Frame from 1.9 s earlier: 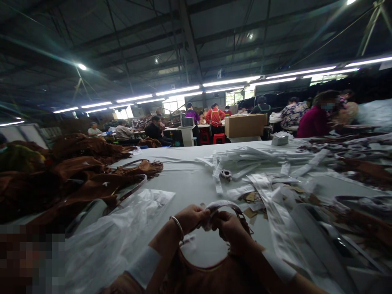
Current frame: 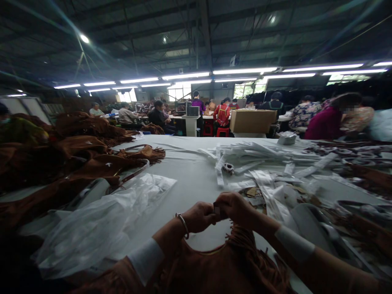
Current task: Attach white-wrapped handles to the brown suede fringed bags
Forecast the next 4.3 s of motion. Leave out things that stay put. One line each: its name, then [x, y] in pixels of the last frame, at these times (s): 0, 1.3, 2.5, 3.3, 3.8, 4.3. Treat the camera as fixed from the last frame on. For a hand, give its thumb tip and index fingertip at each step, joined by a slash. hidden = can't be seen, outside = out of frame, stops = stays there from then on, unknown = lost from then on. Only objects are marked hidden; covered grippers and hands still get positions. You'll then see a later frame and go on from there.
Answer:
brown suede fringed bag with white-wrapped handle: [214, 270] [212, 273] [215, 274] hidden hidden [247, 257]
small brown cardboard strip: [217, 212] hidden hidden hidden hidden [216, 203]
right hand: [219, 206]/[218, 211] [217, 210]/[219, 219] [222, 227]/[216, 218] [322, 218]/[316, 210] [369, 256]/[374, 262] outside

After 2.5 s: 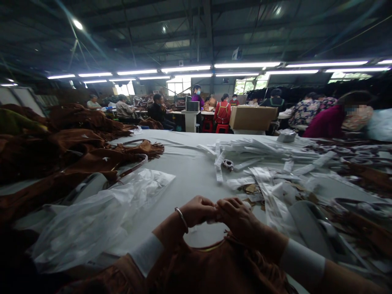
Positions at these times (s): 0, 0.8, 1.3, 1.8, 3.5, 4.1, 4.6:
brown suede fringed bag with white-wrapped handle: [214, 270] hidden hidden [245, 252] [211, 269] stops
right hand: [222, 224]/[215, 214] [322, 215]/[316, 207] [365, 253]/[369, 259] outside [213, 205]/[215, 211] [212, 201]/[211, 208] [213, 201]/[215, 208]

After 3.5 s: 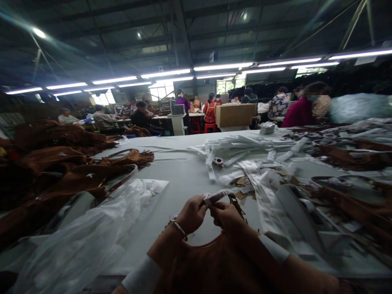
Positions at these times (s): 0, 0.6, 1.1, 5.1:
left hand: [209, 205]/[212, 205] [207, 199]/[208, 205] [210, 200]/[206, 202] [154, 168]/[150, 165]

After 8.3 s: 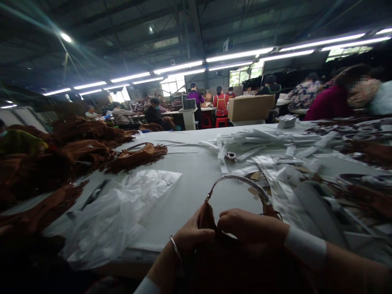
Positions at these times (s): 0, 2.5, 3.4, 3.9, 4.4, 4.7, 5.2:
brown suede fringed bag with white-wrapped handle: [236, 257] [228, 292] [241, 225] [241, 225] [242, 225] [242, 245] [237, 257]
small brown cardboard strip: hidden hidden hidden hidden [265, 160] [259, 177] [242, 220]
left hand: [217, 235]/[216, 219] [197, 214]/[203, 225] [210, 204]/[207, 201] unknown
right hand: [232, 234]/[229, 241] [231, 282]/[227, 285] [264, 177]/[262, 178] [267, 164]/[266, 167] [262, 156]/[262, 163] [238, 186]/[236, 191] [223, 192]/[218, 185]

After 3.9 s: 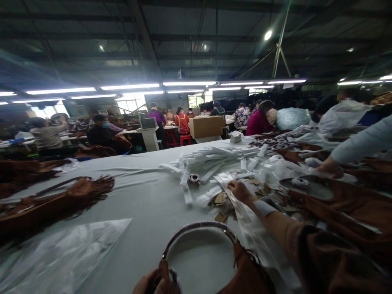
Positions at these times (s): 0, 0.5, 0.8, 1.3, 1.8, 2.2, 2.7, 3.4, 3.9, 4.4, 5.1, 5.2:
small brown cardboard strip: hidden [225, 191] [222, 219] outside hidden hidden hidden hidden hidden hidden [176, 267] [171, 265]
right hand: [229, 188]/[228, 191] [221, 187]/[223, 193] [196, 253]/[197, 256] [172, 283]/[167, 260] [175, 253]/[168, 257] [166, 259]/[162, 263] unknown

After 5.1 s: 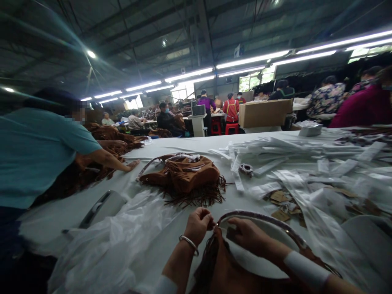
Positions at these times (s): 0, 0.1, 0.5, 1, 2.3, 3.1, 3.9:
brown suede fringed bag with white-wrapped handle: [239, 279] [239, 286] [239, 286] [239, 286] [241, 285] [249, 291] outside
small brown cardboard strip: [232, 233] [228, 230] [214, 219] [213, 220] hidden hidden [264, 218]
small scrap of white wrapping: hidden hidden [207, 208] [207, 213] [212, 221] [182, 211] hidden
left hand: [214, 213]/[210, 216] [212, 215]/[209, 216] [206, 209]/[206, 205] [206, 208]/[206, 206] [210, 220]/[213, 221] [180, 205]/[178, 207] [253, 210]/[249, 209]

